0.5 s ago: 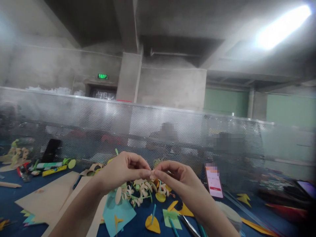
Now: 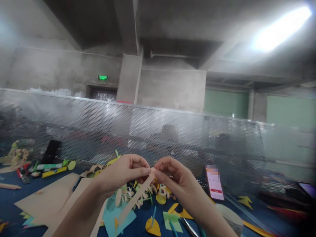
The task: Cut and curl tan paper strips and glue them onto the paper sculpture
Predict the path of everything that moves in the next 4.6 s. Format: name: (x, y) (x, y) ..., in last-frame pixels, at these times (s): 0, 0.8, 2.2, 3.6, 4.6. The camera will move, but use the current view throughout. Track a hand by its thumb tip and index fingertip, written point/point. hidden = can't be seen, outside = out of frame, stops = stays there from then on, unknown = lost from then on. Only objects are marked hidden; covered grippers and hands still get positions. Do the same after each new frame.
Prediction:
tan paper strip: (137, 196) (140, 189) (155, 157) (159, 151) (150, 195)
left hand: (155, 172)/(152, 174) (150, 163)/(147, 169) (154, 165)/(152, 169) (154, 173)/(155, 182) (156, 177)/(153, 177)
right hand: (156, 173)/(155, 170) (153, 174)/(147, 174) (158, 169)/(156, 173) (158, 167)/(155, 166) (156, 172)/(158, 170)

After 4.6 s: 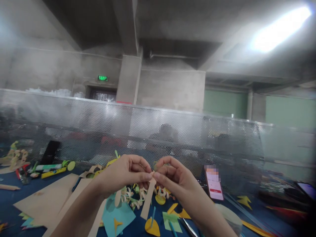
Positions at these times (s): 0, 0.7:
tan paper strip: (149, 196) (151, 168)
left hand: (155, 177)/(152, 177) (152, 171)/(151, 174)

